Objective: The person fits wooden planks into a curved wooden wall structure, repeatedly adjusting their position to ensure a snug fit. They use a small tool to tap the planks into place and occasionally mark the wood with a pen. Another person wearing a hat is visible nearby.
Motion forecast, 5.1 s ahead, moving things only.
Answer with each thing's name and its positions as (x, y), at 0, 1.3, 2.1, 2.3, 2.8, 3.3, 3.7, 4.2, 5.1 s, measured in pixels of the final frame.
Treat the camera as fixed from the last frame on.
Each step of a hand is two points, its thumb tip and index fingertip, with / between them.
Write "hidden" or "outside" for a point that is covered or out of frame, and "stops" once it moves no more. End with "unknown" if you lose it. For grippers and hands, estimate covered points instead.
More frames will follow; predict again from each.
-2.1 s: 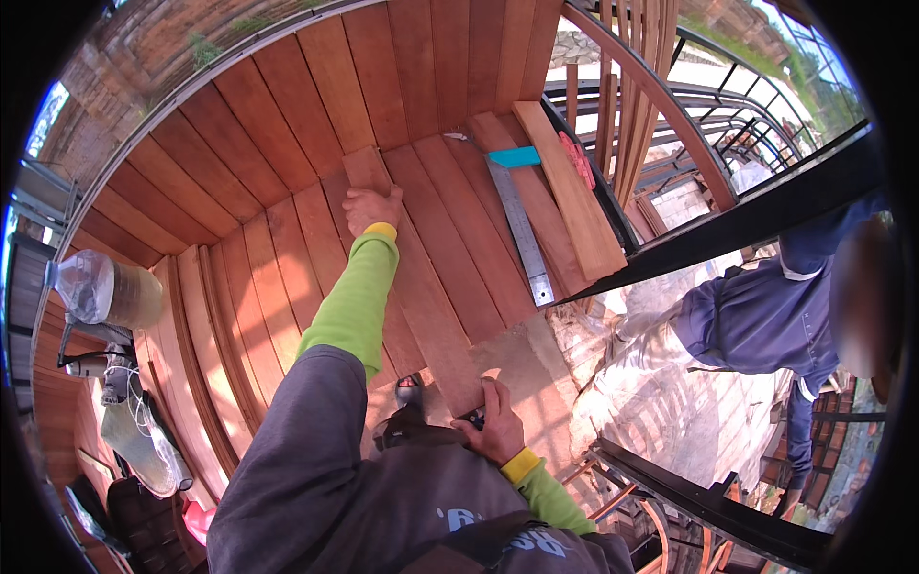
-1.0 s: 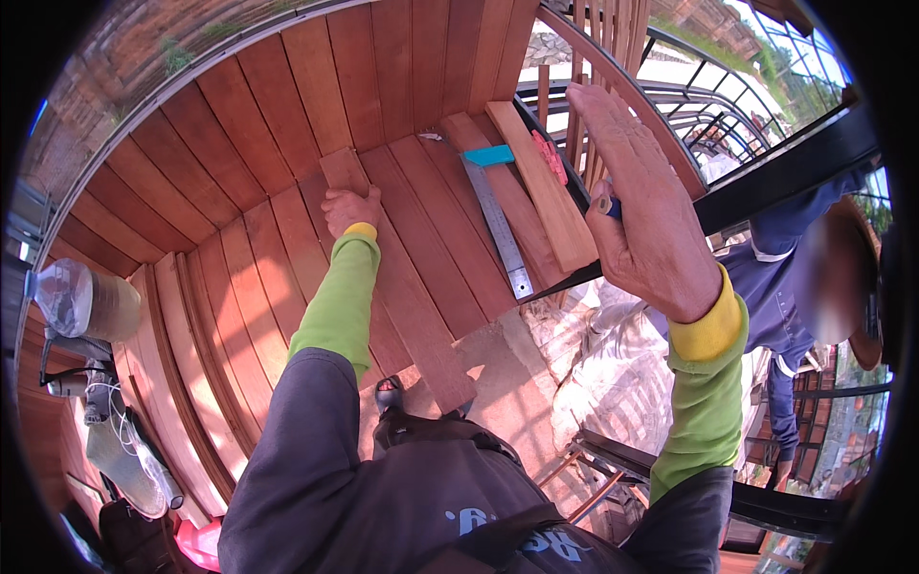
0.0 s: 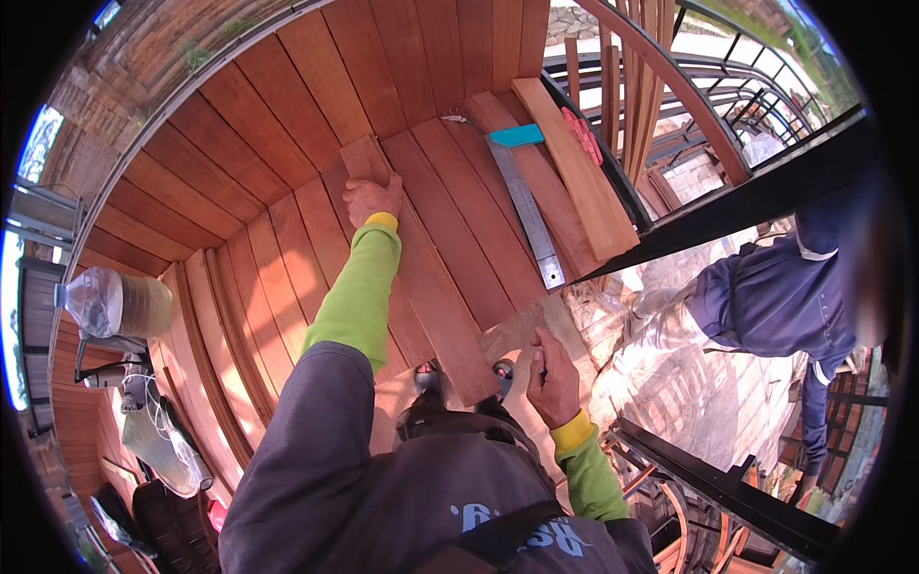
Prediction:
reddish-brown wooden plank: (419, 268) (412, 283) (414, 266) (415, 264) (411, 267) (406, 271) (407, 269) (406, 276) (389, 286)
blue marking pen: (541, 370) (489, 413) (479, 407) (479, 408) (475, 410) (467, 410) (468, 409) (471, 410) (525, 405)
left hand: (396, 176)/(355, 189) (383, 171)/(336, 182) (391, 178)/(352, 190) (392, 178)/(353, 191) (393, 178)/(353, 190) (389, 178)/(341, 190) (388, 177)/(342, 189) (390, 176)/(342, 189) (382, 162)/(335, 183)
right hand: (537, 354)/(539, 329) (468, 417)/(500, 377) (459, 407)/(494, 363) (460, 407)/(495, 364) (460, 404)/(495, 366) (456, 407)/(492, 367) (457, 406)/(492, 367) (459, 405)/(495, 367) (527, 413)/(523, 407)

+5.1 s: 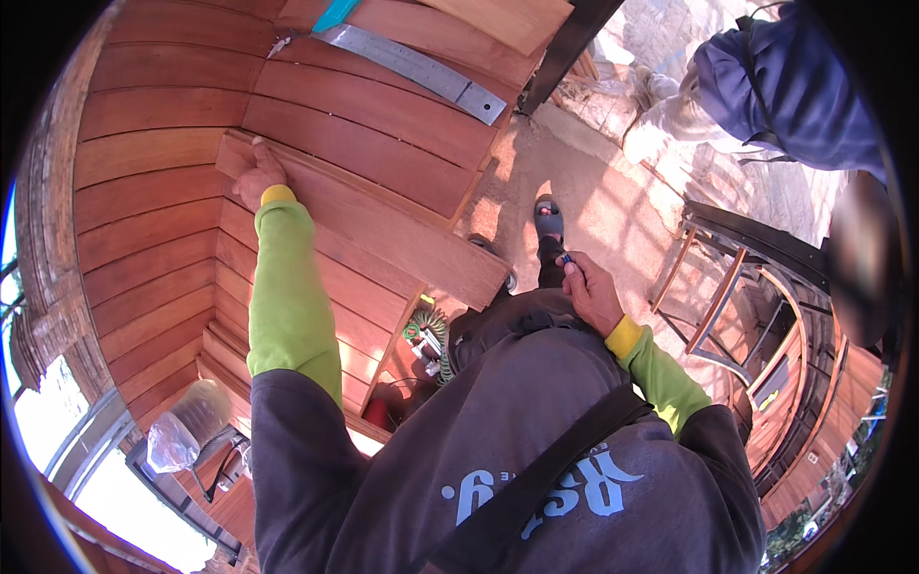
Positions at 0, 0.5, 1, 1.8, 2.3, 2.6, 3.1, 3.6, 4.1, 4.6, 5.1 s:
blue marking pen: (564, 261) (493, 176) (236, 116) (312, 154) (218, 115) (275, 143) (400, 210) (221, 115) (339, 161) (505, 239) (433, 214)
left hand: (262, 135)/(247, 185) (257, 153)/(256, 187) (262, 153)/(261, 188) (261, 154)/(263, 189) (262, 150)/(260, 189) (255, 155)/(255, 195) (253, 155)/(252, 192) (260, 153)/(259, 191) (254, 152)/(250, 192) (249, 150)/(245, 193) (257, 152)/(254, 190)
right hand: (570, 271)/(565, 264) (475, 179)/(480, 188) (234, 110)/(237, 112) (297, 159)/(307, 155) (219, 122)/(230, 119) (274, 153)/(287, 148) (401, 214)/(402, 208) (218, 127)/(231, 123) (335, 174)/(346, 170) (511, 249)/(501, 232) (431, 219)/(420, 207)

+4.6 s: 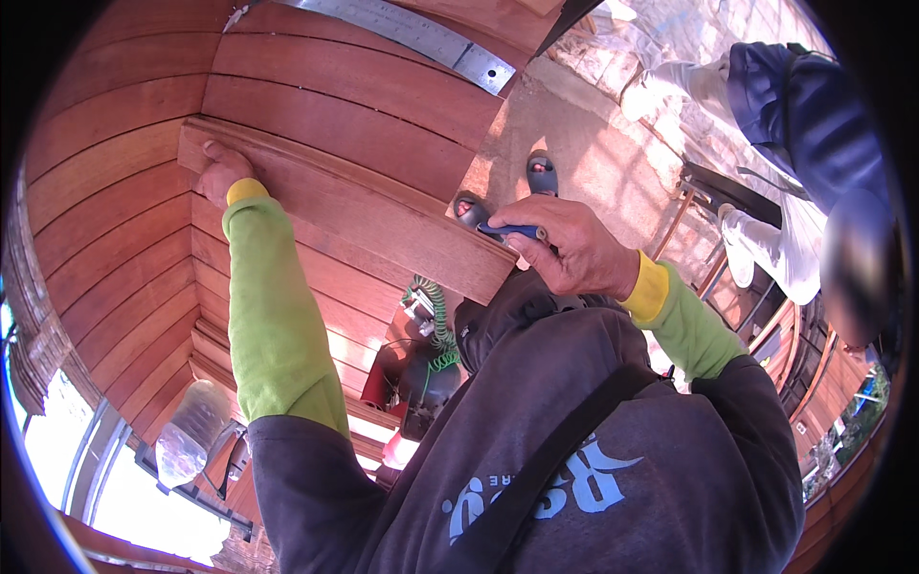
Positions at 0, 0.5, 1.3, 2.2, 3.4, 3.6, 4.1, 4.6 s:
reddish-brown wooden plank: (352, 212) (353, 200) (349, 183) (352, 192) (372, 171) (371, 157) (360, 219) (382, 196)
blue marking pen: (514, 230) (428, 202) (177, 114) (360, 175) (557, 249) (606, 242) (509, 295) (532, 310)
left hand: (209, 139)/(212, 184) (218, 140)/(221, 181) (224, 141)/(227, 180) (220, 138)/(225, 180) (223, 129)/(225, 176) (239, 112)/(224, 168) (248, 191)/(241, 229) (271, 192)/(260, 214)
right hand: (522, 241)/(509, 222) (426, 208)/(412, 195) (171, 118)/(183, 112) (358, 183)/(360, 177) (543, 235)/(547, 238) (592, 243)/(573, 234) (492, 320)/(497, 274) (517, 326)/(528, 295)

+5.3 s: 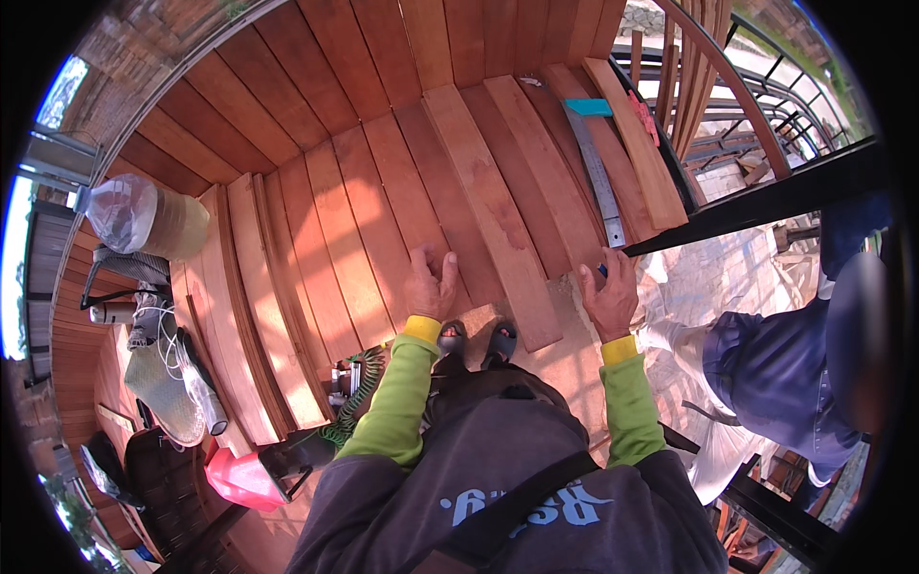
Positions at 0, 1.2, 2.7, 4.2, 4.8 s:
light brown wooden plank: (488, 212) (498, 243) (456, 298) stops
wooden plank with dark knot: (269, 294) (269, 294) (412, 333) (416, 302) (273, 317)
blue marking pen: (603, 270) (541, 368) (450, 454) (474, 443) (379, 441)
left hand: (453, 255)/(431, 246) (470, 311)/(462, 303) (412, 395)/(431, 388) (452, 374)/(409, 357) (338, 368)/(305, 371)
right hand: (581, 270)/(605, 253) (515, 383)/(553, 364) (430, 451)/(436, 453) (447, 442)/(456, 440) (364, 438)/(379, 439)

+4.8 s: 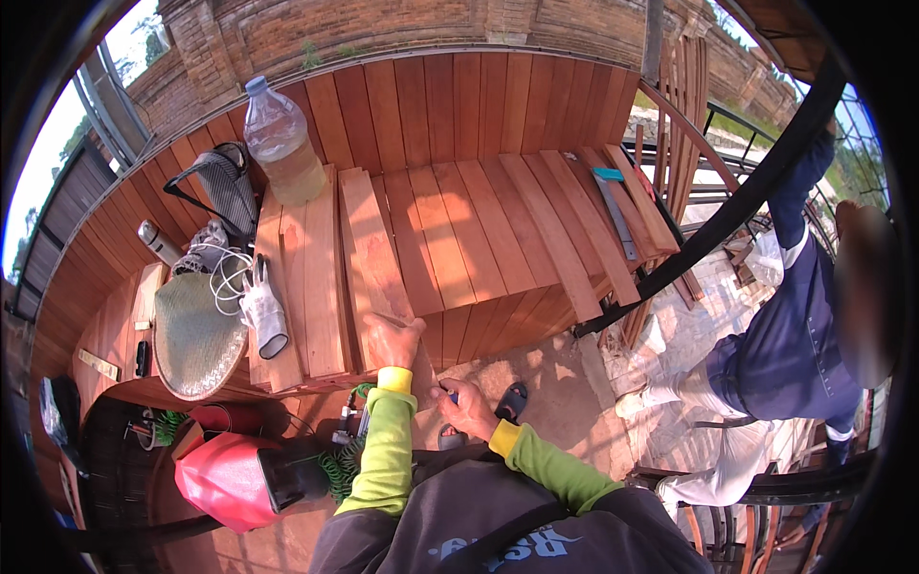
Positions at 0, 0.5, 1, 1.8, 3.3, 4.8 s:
light brown wooden plank: (551, 234) (551, 234) (551, 234) (551, 234) (570, 211) (595, 181)
wooden plank with dark knot: (376, 265) (386, 259) (377, 258) (376, 265) (385, 230) (385, 230)
blue marking pen: (451, 396) (446, 361) (417, 345) (546, 364) (596, 323) (640, 328)
left hand: (429, 319)/(391, 320) (418, 352)/(386, 339) (394, 369)/(380, 350) (379, 363)/(372, 343) (543, 229)/(557, 241) (525, 157)/(552, 161)
right hand: (440, 387)/(448, 399) (427, 362)/(433, 377) (401, 339)/(409, 356) (534, 357)/(525, 365) (586, 312)/(577, 316) (641, 312)/(625, 320)

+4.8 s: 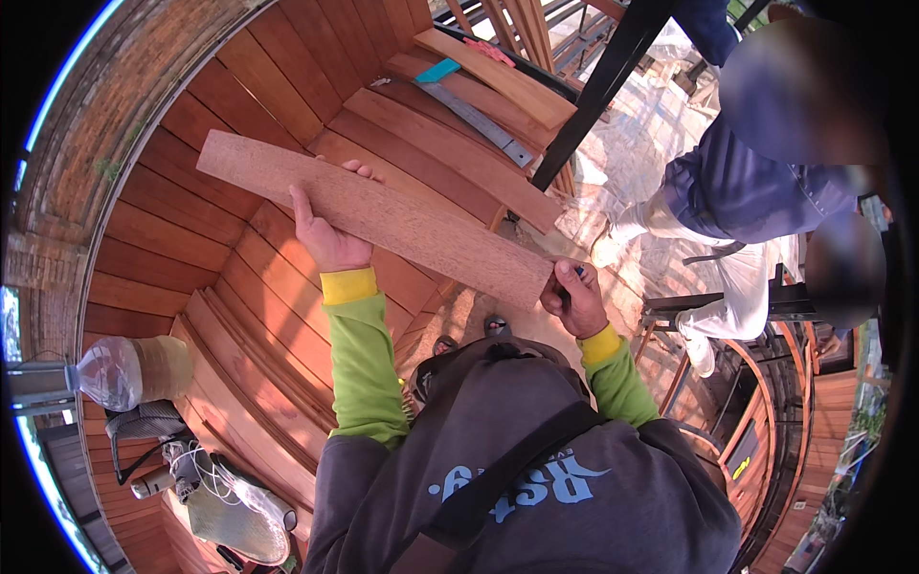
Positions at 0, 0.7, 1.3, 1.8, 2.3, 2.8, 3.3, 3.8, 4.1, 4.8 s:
light brown wooden plank: (381, 215) (381, 237) (363, 266) (360, 268) (327, 236) (404, 216) (407, 220) (415, 201) stops
blue marking pen: (572, 281) (570, 244) (527, 311) (512, 288) (533, 282) (545, 289) (555, 303) (547, 275) (531, 271) (526, 276)
left hand: (296, 188)/(330, 160) (280, 232)/(300, 205) (276, 240)/(300, 220) (280, 244)/(300, 230) (326, 227)/(323, 222) (425, 225)/(418, 218) (420, 229)/(422, 224) (422, 214)/(425, 219) (454, 247)/(453, 266) (503, 299)/(470, 299)
right hand: (564, 262)/(549, 279) (550, 234)/(526, 230) (493, 332)/(488, 283) (482, 318)/(466, 266) (522, 287)/(521, 277) (534, 288)/(532, 282) (537, 300)/(536, 301) (523, 264)/(523, 271) (513, 266)/(510, 270) (509, 270)/(503, 277)

